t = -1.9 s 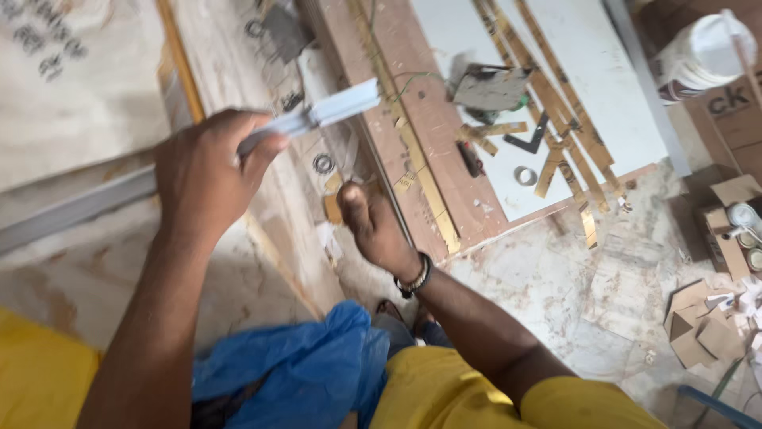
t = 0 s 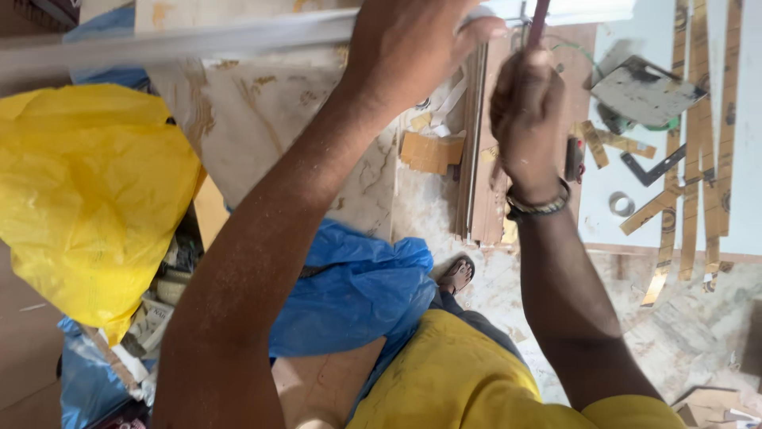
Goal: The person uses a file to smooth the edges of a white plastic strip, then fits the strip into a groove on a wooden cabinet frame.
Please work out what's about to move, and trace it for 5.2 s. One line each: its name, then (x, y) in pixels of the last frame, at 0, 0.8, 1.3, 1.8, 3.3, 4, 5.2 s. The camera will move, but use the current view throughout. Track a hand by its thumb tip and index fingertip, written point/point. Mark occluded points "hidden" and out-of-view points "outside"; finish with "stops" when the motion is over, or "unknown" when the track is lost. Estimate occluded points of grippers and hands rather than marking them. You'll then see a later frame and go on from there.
long white plastic strip: (274, 33) (305, 58) (318, 75) (315, 53) outside (603, 39) (561, 134)
red hacksaw blade: (532, 48) (565, 67) (548, 73) (544, 70) (693, 206) (691, 313) (570, 261)
left hand: (499, 34)/outside (501, 42)/(483, 20) (512, 59)/(492, 31) (512, 43)/(498, 8) outside (612, 185)/(614, 176) (551, 206)/(548, 204)
right hand: (543, 70)/(508, 106) (568, 104)/(529, 131) (554, 113)/(517, 142) (554, 81)/(519, 115) (694, 226)/(643, 227) (693, 318)/(655, 306) (567, 260)/(563, 252)

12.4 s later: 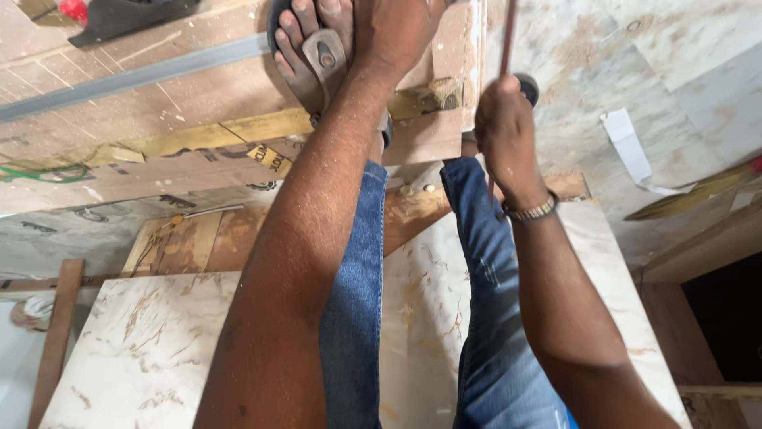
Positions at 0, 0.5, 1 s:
red hacksaw blade: (506, 62) (507, 3) (484, 7)
right hand: (505, 84)/(486, 122) (502, 20)/(483, 20) (493, 23)/(467, 41)

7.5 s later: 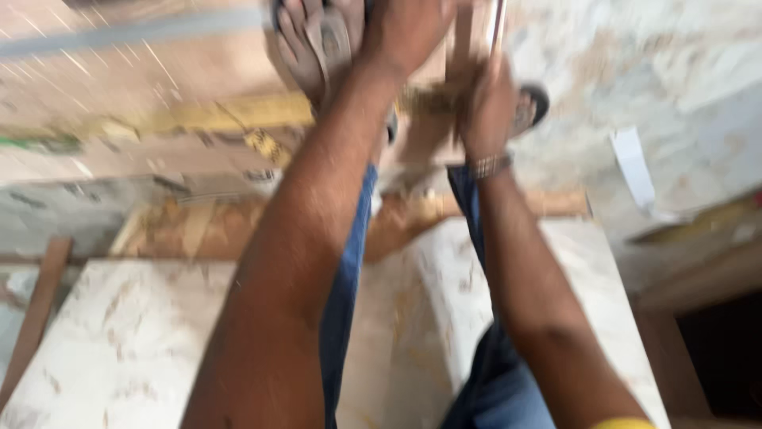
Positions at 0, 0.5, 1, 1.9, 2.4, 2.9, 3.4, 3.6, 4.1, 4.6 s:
long white plastic strip: hidden hidden (283, 42) (295, 56) (293, 37) (312, 62) (304, 54) (303, 62) (307, 54) (300, 35)
red hacksaw blade: (495, 48) (481, 55) (478, 58) (477, 55) (480, 70) (486, 46) (484, 69) (482, 70) (490, 43) (495, 65)
right hand: (479, 88)/(479, 93) (482, 70)/(468, 84) (480, 76)/(463, 87) (479, 77)/(465, 89) (481, 90)/(467, 101) (483, 73)/(473, 86) (483, 89)/(468, 101) (485, 93)/(470, 109) (491, 75)/(474, 92) (494, 93)/(477, 106)

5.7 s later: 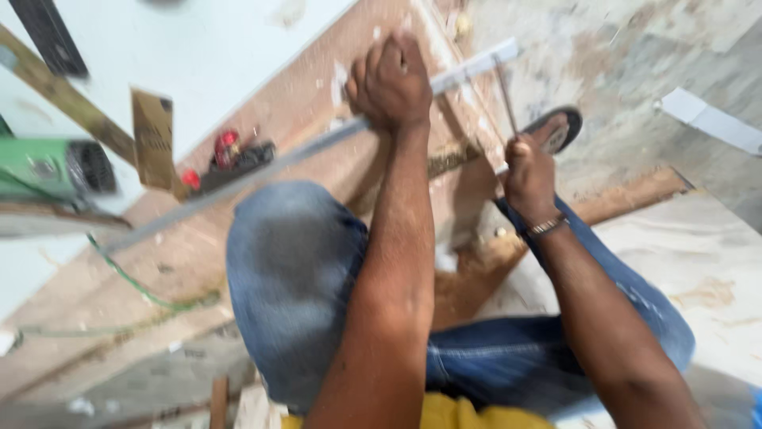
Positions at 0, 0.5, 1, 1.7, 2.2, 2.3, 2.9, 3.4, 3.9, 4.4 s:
long white plastic strip: (316, 145) (324, 151) (323, 146) (325, 145) (305, 148) (310, 146) (360, 183) (354, 190) (356, 174) (390, 193)
red hacksaw blade: (512, 122) (518, 78) (524, 55) (539, 36) (594, 115) (592, 131) (598, 135) (635, 167) (674, 156) (611, 150)
left hand: (400, 38)/(398, 42) (409, 46)/(407, 68) (469, 79)/(436, 77) (474, 69)/(441, 72) (453, 85)/(437, 78) (455, 82)/(440, 85) (533, 93)/(498, 129) (533, 115)/(489, 152) (518, 90)/(476, 118) (549, 156)/(519, 124)
right hand: (522, 147)/(510, 159) (484, 62)/(492, 62) (477, 61)/(491, 51) (498, 45)/(523, 38) (578, 146)/(566, 136) (578, 155)/(563, 145) (589, 199)/(559, 174) (610, 199)/(577, 168) (657, 199)/(585, 160) (605, 199)/(596, 160)

